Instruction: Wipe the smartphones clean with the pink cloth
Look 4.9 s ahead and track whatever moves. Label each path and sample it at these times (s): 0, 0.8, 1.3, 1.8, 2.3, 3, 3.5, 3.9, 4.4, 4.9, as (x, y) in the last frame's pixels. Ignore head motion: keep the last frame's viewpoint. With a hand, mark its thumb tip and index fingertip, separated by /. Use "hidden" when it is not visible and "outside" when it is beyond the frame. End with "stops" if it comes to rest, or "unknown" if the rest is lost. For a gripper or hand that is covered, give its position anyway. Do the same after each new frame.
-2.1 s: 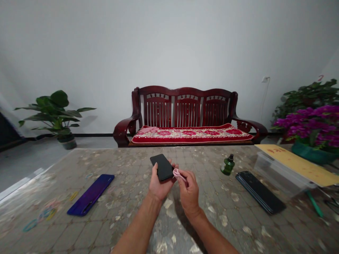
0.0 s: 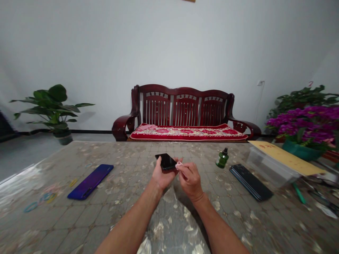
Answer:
black smartphone: (166, 162) (177, 175) (179, 175) (177, 175) stops
pink cloth: (180, 165) (184, 168) (182, 167) (181, 167) (183, 166) (179, 162) (173, 162) (172, 163) (172, 168) (175, 169)
left hand: (162, 157)/(173, 156) (176, 171)/(177, 168) (175, 169)/(177, 171) (176, 171)/(173, 167) (173, 179)/(174, 173) (172, 193)/(177, 187) (171, 194)/(177, 188) (169, 190)/(175, 187) stops
right hand: (182, 170)/(176, 167) (183, 165)/(183, 164) (181, 165)/(180, 165) (180, 165)/(179, 166) (183, 164)/(182, 164) (179, 162)/(177, 164) (173, 161)/(171, 163) (173, 163)/(170, 165) (173, 168)/(170, 170) (177, 168)/(173, 171)

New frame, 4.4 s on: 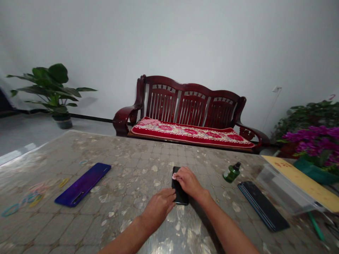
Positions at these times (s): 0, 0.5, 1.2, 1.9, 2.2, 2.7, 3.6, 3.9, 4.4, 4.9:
pink cloth: (176, 176) (179, 178) (184, 170) (183, 176) (182, 180) (177, 178) (176, 181) (183, 173) (194, 178) (198, 175)
left hand: (174, 202)/(178, 200) (174, 202)/(179, 199) (174, 202)/(178, 199) (174, 202)/(177, 200) (174, 201)/(177, 199) (175, 201)/(177, 200) (175, 201)/(176, 201) (176, 201)/(176, 202) (173, 194)/(175, 196) (176, 175)/(189, 175)
right hand: (177, 176)/(173, 178) (181, 177)/(177, 180) (185, 171)/(182, 173) (186, 177)/(182, 179) (185, 181)/(181, 183) (180, 179)/(176, 182) (179, 180)/(175, 184) (185, 175)/(181, 177) (192, 176)/(190, 174) (196, 173)/(194, 171)

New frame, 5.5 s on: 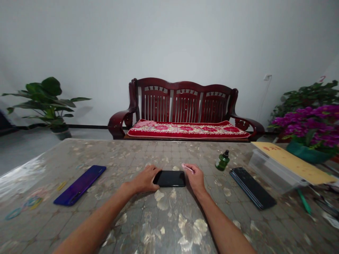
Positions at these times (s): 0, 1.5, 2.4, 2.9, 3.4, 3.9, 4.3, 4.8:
pink cloth: (187, 167) (179, 175) (180, 178) (180, 175) (179, 173) stops
right hand: (184, 167)/(183, 166) (181, 176)/(177, 177) (183, 180)/(178, 181) (182, 176)/(178, 178) (181, 174)/(177, 175) (184, 170)/(181, 172) stops

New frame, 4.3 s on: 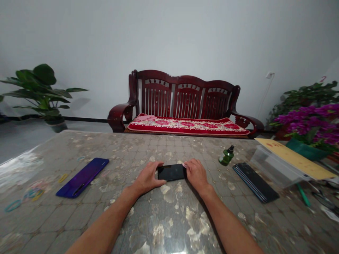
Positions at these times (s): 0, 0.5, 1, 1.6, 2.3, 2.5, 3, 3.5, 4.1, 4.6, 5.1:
black smartphone: (173, 172) (173, 173) (173, 173) (178, 179) (181, 181) (178, 177) (174, 172) (176, 177) (175, 173) (173, 172) (174, 170)
pink cloth: (185, 165) (184, 166) (184, 167) (188, 167) (186, 165) (188, 165) (181, 167) (182, 166) (186, 165) (180, 169) (181, 171)
left hand: (162, 182)/(163, 165) (163, 182)/(165, 170) (164, 182)/(166, 173) (166, 179)/(166, 178) (183, 203)/(184, 180) (172, 193)/(179, 179) (168, 184)/(172, 171) (170, 182)/(174, 177) (169, 185)/(173, 172) (166, 182)/(170, 170) (164, 178)/(166, 169)
right hand: (187, 165)/(183, 166) (186, 165)/(183, 167) (186, 167)/(183, 169) (190, 167)/(186, 168) (188, 165)/(185, 165) (190, 165)/(186, 165) (182, 167)/(179, 168) (184, 166)/(182, 167) (187, 165)/(184, 166) (182, 169)/(179, 171) (184, 171)/(180, 173)

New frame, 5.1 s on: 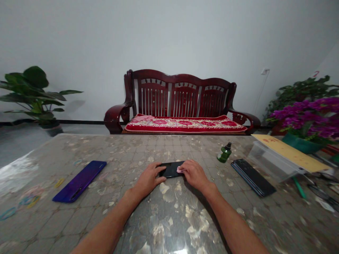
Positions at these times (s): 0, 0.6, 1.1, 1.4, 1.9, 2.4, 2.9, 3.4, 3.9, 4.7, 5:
pink cloth: (180, 170) (179, 171) (172, 173) (173, 171) (180, 164) (182, 165) (179, 166) (172, 159) (173, 161) (177, 169) (178, 162)
left hand: (163, 178)/(165, 169) (160, 179)/(163, 169) (161, 178)/(161, 167) (161, 178)/(161, 166) (165, 181)/(164, 170) (172, 185)/(173, 181) (177, 189)/(177, 190) (176, 186)/(178, 188) stops
right hand: (183, 170)/(179, 172) (182, 170)/(178, 174) (175, 172)/(172, 176) (175, 170)/(173, 174) (183, 163)/(181, 165) (183, 165)/(179, 166) (180, 167)/(176, 168) (174, 159)/(171, 160) (174, 160)/(172, 162) (180, 168)/(176, 171) (180, 163)/(176, 165)

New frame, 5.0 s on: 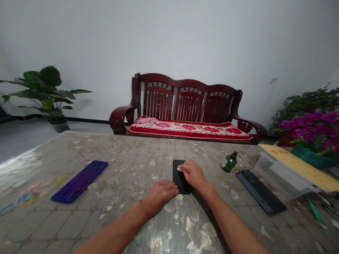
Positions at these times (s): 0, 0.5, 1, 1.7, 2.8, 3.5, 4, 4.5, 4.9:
pink cloth: (181, 168) (181, 173) (179, 177) (181, 177) (180, 182) (181, 181) (179, 187) stops
left hand: (177, 193)/(178, 195) (178, 194)/(178, 195) (178, 195)/(177, 196) (178, 194)/(176, 197) (178, 194)/(175, 197) (175, 188)/(175, 192) (174, 185)/(174, 191) (169, 183)/(176, 183) (173, 171)/(190, 171)
right hand: (182, 170)/(178, 171) (184, 175)/(179, 176) (184, 178)/(178, 180) (184, 178)/(179, 180) (187, 183)/(180, 185) (187, 183)/(181, 186) (186, 189)/(179, 190) stops

